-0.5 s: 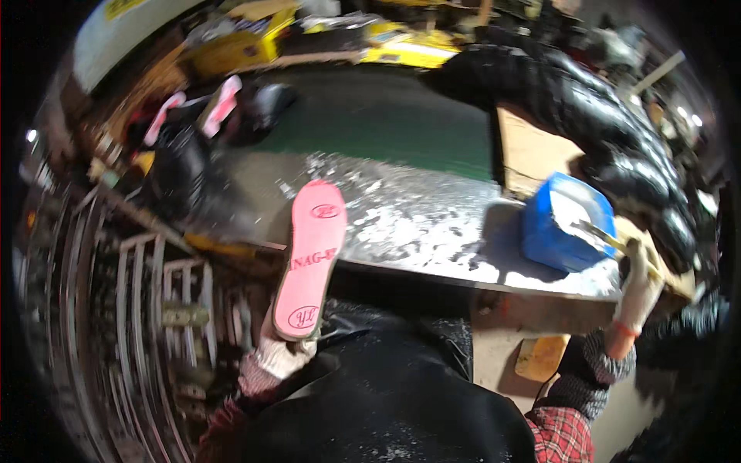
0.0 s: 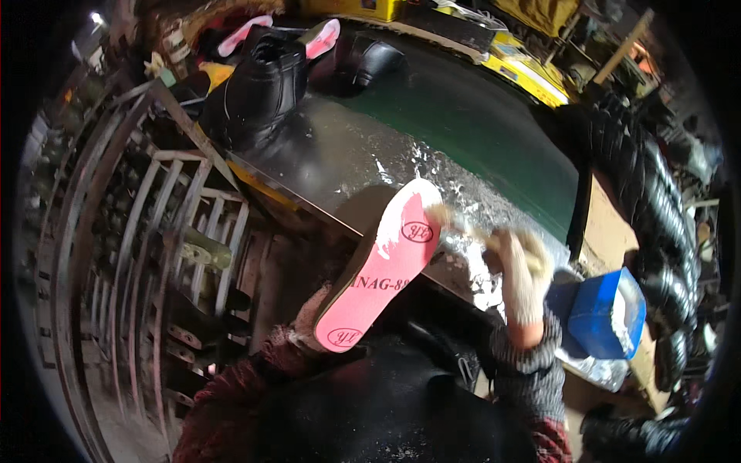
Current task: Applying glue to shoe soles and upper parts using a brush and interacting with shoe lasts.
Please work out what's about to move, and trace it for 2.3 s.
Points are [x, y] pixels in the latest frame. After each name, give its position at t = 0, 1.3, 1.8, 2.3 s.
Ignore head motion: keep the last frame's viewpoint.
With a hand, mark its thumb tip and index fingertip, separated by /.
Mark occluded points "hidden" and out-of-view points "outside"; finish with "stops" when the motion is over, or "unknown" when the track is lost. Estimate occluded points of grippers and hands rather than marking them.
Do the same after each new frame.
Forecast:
green shoe last with pink insole: [377, 266] [378, 260] [368, 103] [374, 61]
wooden-handled glue brush: [483, 237] [461, 303] [469, 289] [487, 293]
left hand: [333, 286]/[357, 283] [331, 272]/[364, 273] [338, 135]/[351, 125] [255, 67]/[250, 53]
right hand: [503, 237]/[493, 240] [482, 329]/[476, 306] [479, 317]/[481, 297] [490, 320]/[496, 301]

